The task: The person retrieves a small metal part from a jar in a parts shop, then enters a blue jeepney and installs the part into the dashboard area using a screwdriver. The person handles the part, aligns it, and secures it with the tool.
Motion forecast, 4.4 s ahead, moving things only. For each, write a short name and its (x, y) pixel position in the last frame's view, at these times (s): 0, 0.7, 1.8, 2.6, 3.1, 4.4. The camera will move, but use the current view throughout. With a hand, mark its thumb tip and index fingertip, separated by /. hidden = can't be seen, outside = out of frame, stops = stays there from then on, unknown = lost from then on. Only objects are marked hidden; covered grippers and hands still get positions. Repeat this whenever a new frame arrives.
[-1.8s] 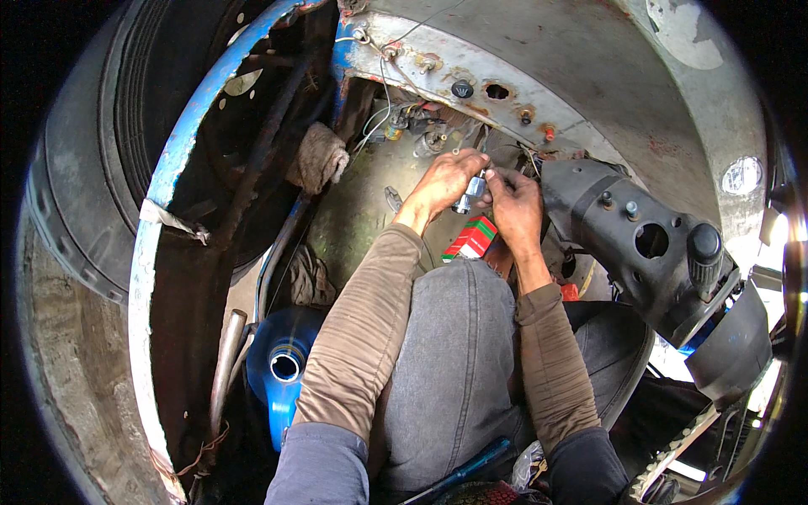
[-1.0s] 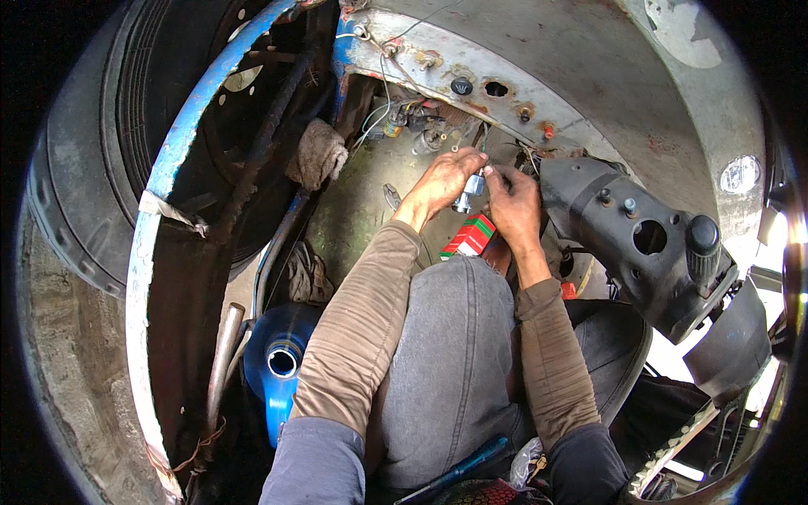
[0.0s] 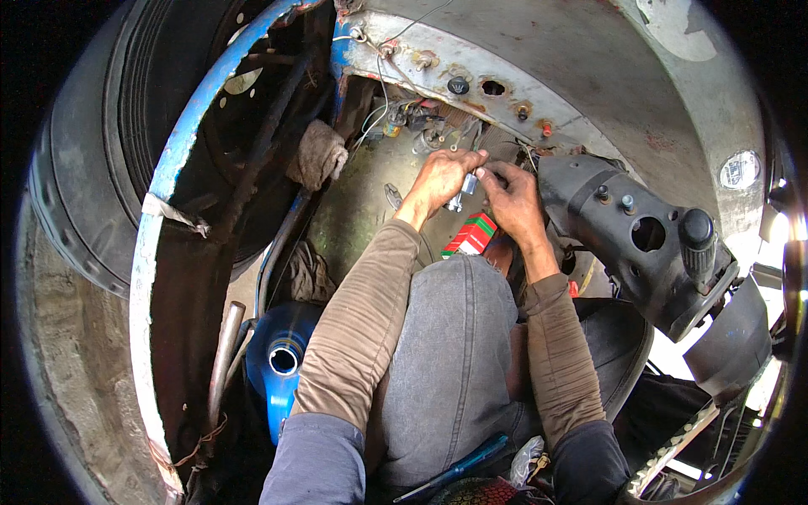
silver cylindrical ignition switch: (466, 187) (462, 185) (452, 186) (447, 183) (441, 181) (437, 181)
blue-handled screwdriver: (456, 468) (456, 468) (521, 394) (523, 224) (509, 218) (505, 221)
left hand: (478, 165)/(483, 156) (478, 161)/(481, 163) (477, 159)/(468, 171) (473, 159)/(464, 174) (466, 160)/(455, 170) (467, 162)/(451, 171)
right hand: (480, 175)/(480, 172) (490, 203)/(490, 192) (536, 426)/(525, 396) (530, 243)/(536, 231) (517, 236)/(520, 225) (545, 238)/(525, 233)

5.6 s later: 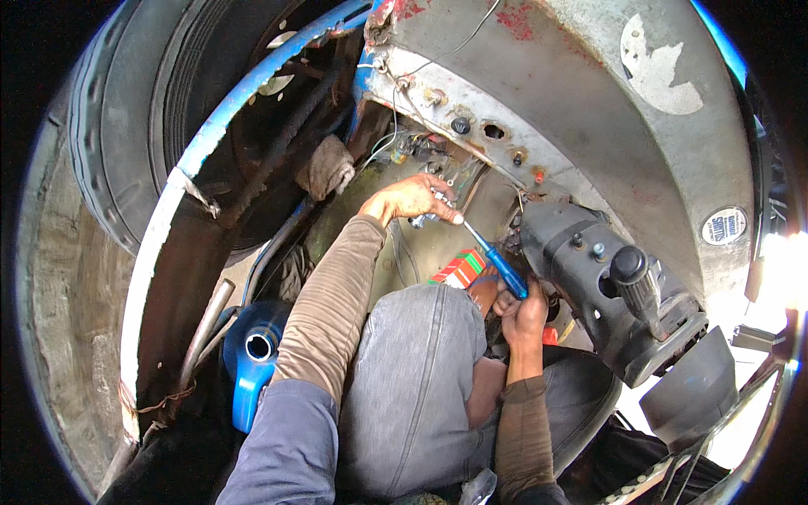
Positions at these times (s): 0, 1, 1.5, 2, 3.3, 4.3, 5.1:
left hand: (457, 220)/(449, 208) (450, 222)/(445, 207) (451, 223)/(447, 207) (452, 223)/(446, 208) (451, 208)/(451, 207) (451, 188)/(444, 196) (448, 196)/(447, 198)
right hand: (527, 276)/(510, 271) (528, 277)/(512, 272) (522, 277)/(509, 275) (531, 274)/(515, 271) (521, 275)/(512, 271) (517, 269)/(502, 264) (496, 270)/(494, 265)

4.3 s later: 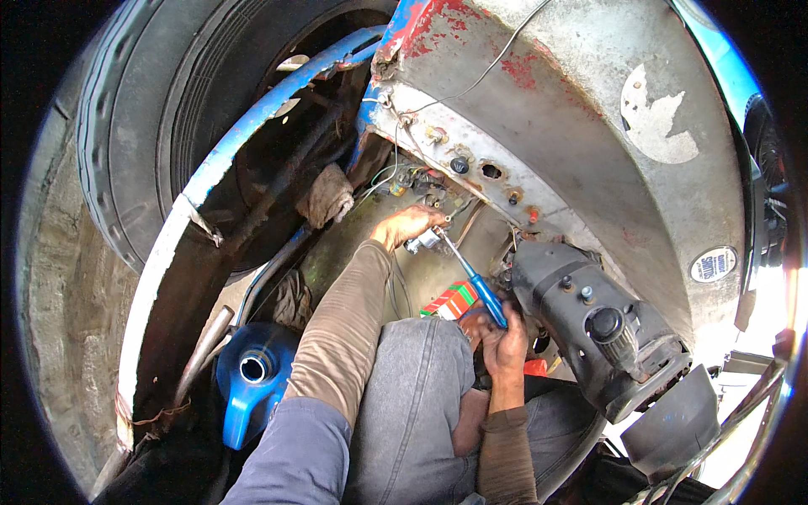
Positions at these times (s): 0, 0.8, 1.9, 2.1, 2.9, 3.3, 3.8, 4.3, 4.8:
silver cylindrical ignition switch: (427, 239) (426, 241) (426, 238) (427, 238) (422, 238) (418, 246) (370, 287) (361, 462) (422, 469)
blue-handled screwdriver: (476, 279) (472, 285) (467, 281) (468, 281) (464, 275) (464, 289) (485, 436) outside outside
left hand: (447, 221)/(440, 229) (444, 229)/(443, 230) (441, 226)/(437, 229) (442, 223)/(438, 227) (439, 226)/(441, 229) (432, 227)/(440, 227) (387, 246)/(400, 268) (347, 421)/(385, 439) (417, 437)/(438, 455)
right hand: (508, 304)/(494, 298) (488, 304)/(486, 299) (472, 300)/(480, 300) (472, 298)/(483, 304) (473, 292)/(479, 298) (472, 306)/(477, 310) (480, 445)/(491, 429) outside/(429, 502) (453, 484)/(455, 466)

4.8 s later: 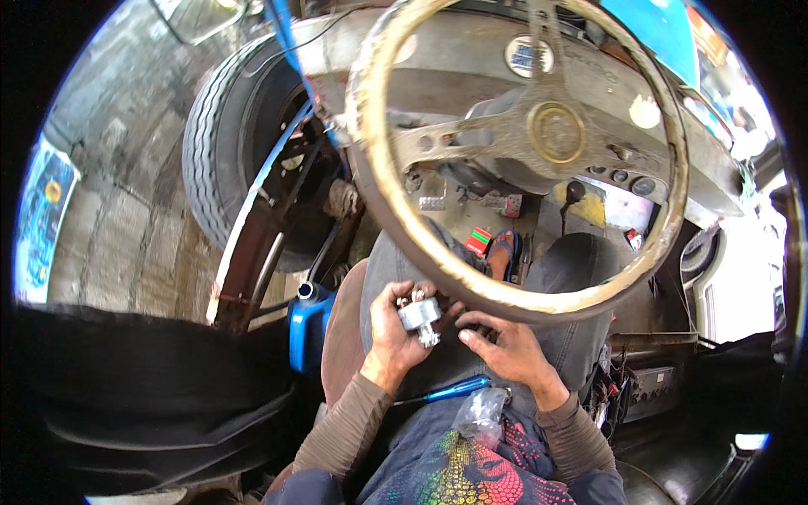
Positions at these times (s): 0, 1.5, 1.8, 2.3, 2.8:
silver cylindrical ignition switch: (419, 316) (409, 324) (396, 320) (399, 321) (391, 311)
blue-handled screwdriver: (444, 393) (444, 393) (444, 393) (430, 397) (460, 384)
left hand: (403, 282)/(422, 293) (386, 284)/(411, 279) (389, 288)/(407, 283) (381, 279)/(405, 278) (397, 278)/(411, 282)
right hand: (462, 338)/(461, 323) (470, 319)/(472, 305) (486, 335)/(486, 322) (465, 395)/(460, 379) (490, 394)/(488, 373)

